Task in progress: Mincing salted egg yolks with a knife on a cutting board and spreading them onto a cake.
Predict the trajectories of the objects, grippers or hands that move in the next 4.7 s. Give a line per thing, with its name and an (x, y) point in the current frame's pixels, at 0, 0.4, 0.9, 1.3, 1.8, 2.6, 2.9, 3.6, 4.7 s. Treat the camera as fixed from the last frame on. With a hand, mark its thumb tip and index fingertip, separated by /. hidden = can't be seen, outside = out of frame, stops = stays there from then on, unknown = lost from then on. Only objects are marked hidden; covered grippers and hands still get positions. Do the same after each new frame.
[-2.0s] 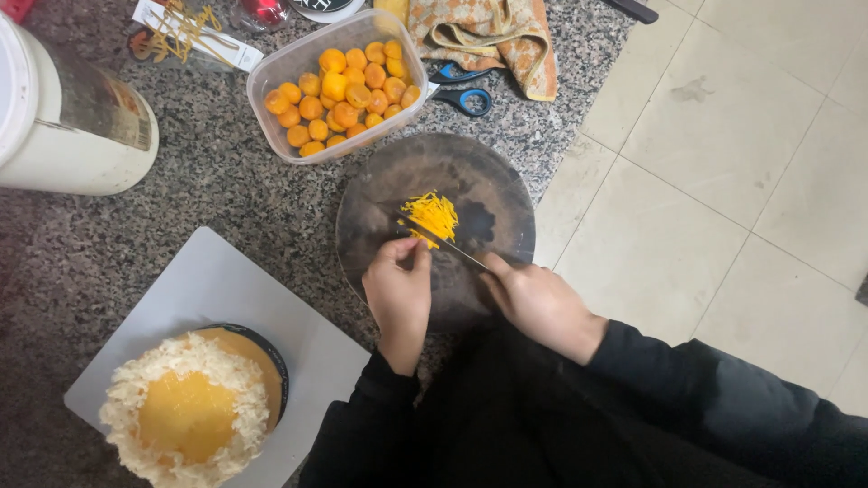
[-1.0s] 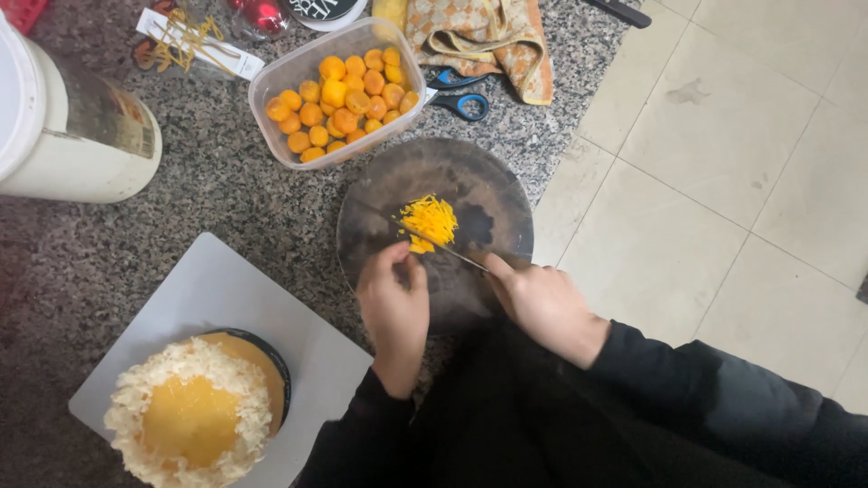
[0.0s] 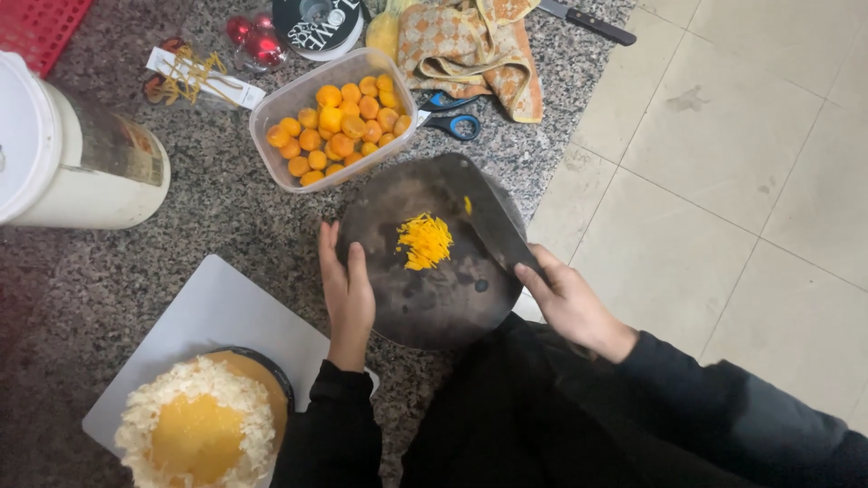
cleaver with wooden handle: (499, 236) (451, 172) (452, 227) (458, 245) (447, 250) (443, 254) stops
left hand: (357, 244)/(325, 223) (425, 331)/(355, 314) (458, 279)/(421, 224) (450, 267)/(423, 238) (439, 258)/(431, 243) (431, 258)/(428, 263) (429, 256)/(425, 259) (428, 257)/(425, 263) (449, 280)/(420, 253)
right hand: (513, 265)/(503, 251) (491, 200)/(486, 176) (495, 265)/(490, 258) (503, 287)/(491, 268) (506, 295)/(489, 277) (503, 293)/(481, 275) (506, 293)/(482, 274) (504, 296)/(479, 276) (482, 289)/(469, 267)

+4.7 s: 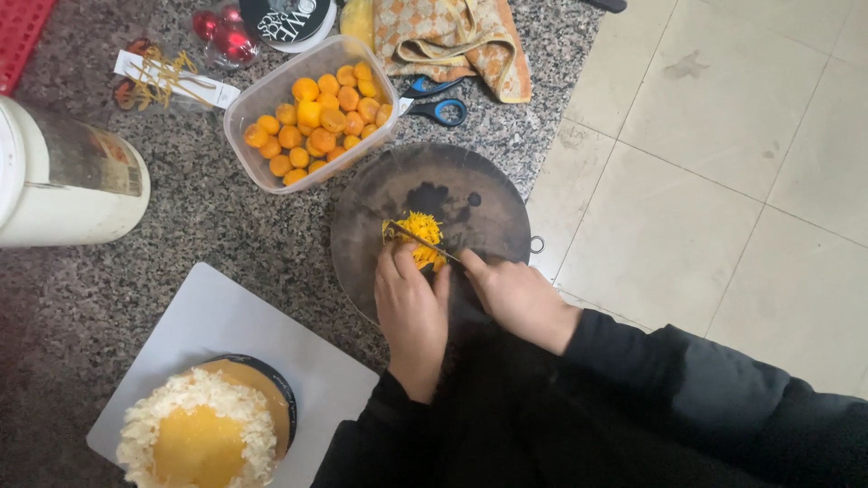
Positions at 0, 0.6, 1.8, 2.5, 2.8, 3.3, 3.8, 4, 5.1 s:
cleaver with wooden handle: (431, 245) (426, 249) (430, 261) (422, 259) (428, 267) (420, 267) (421, 270) (417, 264) (419, 282)
left hand: (444, 273)/(412, 247) (423, 264)/(411, 247) (419, 266)/(407, 256) (418, 275)/(404, 262) (414, 278)/(399, 265) (408, 273)/(399, 269) (404, 280)/(395, 270) (402, 280)/(394, 270) (396, 285)/(396, 288)
right hand: (479, 280)/(464, 258) (489, 286)/(475, 272) (484, 293)/(471, 277) (477, 292)/(463, 273) (478, 299)/(466, 282) (477, 301)/(467, 288) (479, 302)/(464, 287) (464, 294)/(454, 281) (472, 310)/(459, 295)

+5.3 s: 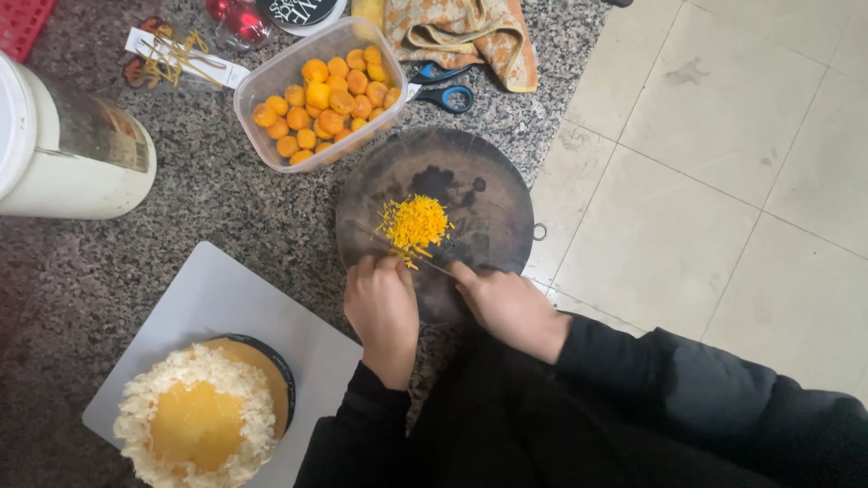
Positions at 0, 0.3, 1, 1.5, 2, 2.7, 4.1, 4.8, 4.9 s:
cleaver with wooden handle: (423, 260) (442, 222) (438, 242) (428, 244) (434, 255) (457, 257) (487, 252) (442, 240) (441, 244)
pile of minced egg yolk: (414, 224) (414, 224) (414, 224) (414, 224) (414, 224) (414, 224) (417, 231) (408, 251) (408, 251)
left hand: (397, 270)/(397, 268) (416, 264)/(418, 249) (424, 261)/(414, 266) (415, 263)/(414, 266) (415, 264)/(414, 266) (426, 282)/(429, 240) (449, 257)/(405, 214) (377, 258)/(361, 235) (375, 260)/(351, 232)
right hand: (464, 289)/(453, 275) (488, 268)/(485, 255) (485, 282)/(479, 268) (479, 280)/(472, 267) (483, 286)/(469, 270) (506, 288)/(482, 254) (536, 282)/(524, 294) (511, 270)/(479, 251) (511, 272)/(483, 256)

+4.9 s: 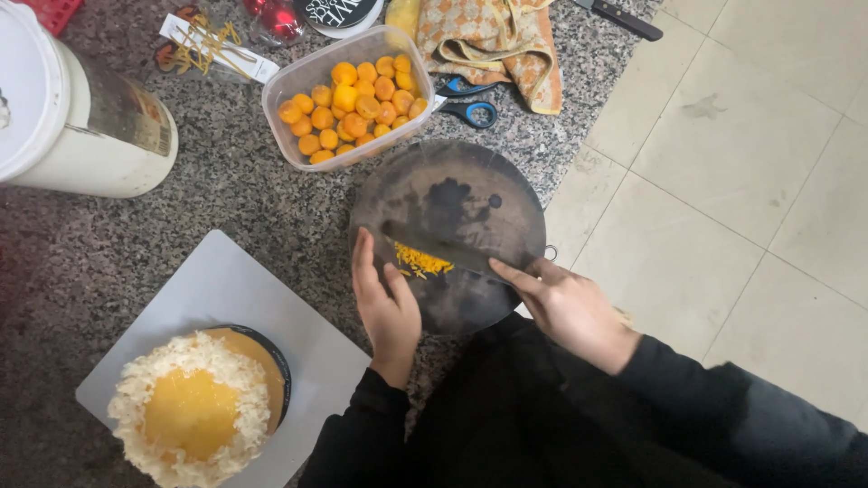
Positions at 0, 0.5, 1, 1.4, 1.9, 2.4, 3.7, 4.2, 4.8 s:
cleaver with wooden handle: (454, 253) (520, 259) (491, 281) (464, 289) (464, 302) (267, 443) (259, 416) (257, 417) (231, 444)
pile of minced egg yolk: (422, 259) (434, 246) (431, 246) (361, 297) (259, 372) (136, 461) (122, 477) outside outside
left hand: (387, 263)/(367, 234) (437, 233)/(406, 206) (446, 233)/(403, 209) (433, 231)/(424, 208) (398, 256)/(390, 230) (156, 428)/(127, 414) (138, 424)/(121, 403) outside/(46, 439) outside/(52, 440)
right hand: (522, 288)/(495, 270) (553, 298)/(545, 307) (510, 314)/(505, 312) (477, 317)/(489, 338) (480, 336)/(496, 346) (297, 462)/(297, 461) (298, 446)/(311, 436) (295, 446)/(307, 436) (289, 472)/(296, 456)

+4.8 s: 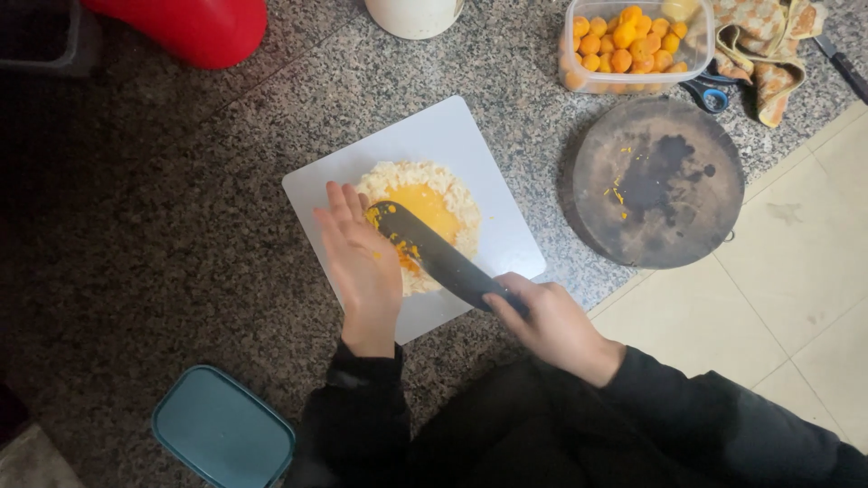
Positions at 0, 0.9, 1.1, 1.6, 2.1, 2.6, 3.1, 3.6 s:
cleaver with wooden handle: (441, 260) (474, 265) (495, 259) (419, 306) (413, 281) (460, 241) (511, 243) (522, 252)
left hand: (313, 214)/(324, 183) (430, 241)/(393, 197) (375, 220)/(388, 194) (297, 240)/(362, 205) (296, 260)/(354, 224) (332, 222)/(375, 228) (385, 196)/(395, 178) (395, 221)/(375, 209)
right hand: (492, 299)/(491, 293) (524, 304)/(518, 313) (542, 302)/(542, 295) (514, 331)/(483, 313) (501, 312)/(477, 297) (513, 291)/(498, 277) (557, 303)/(546, 287) (565, 316)/(558, 306)

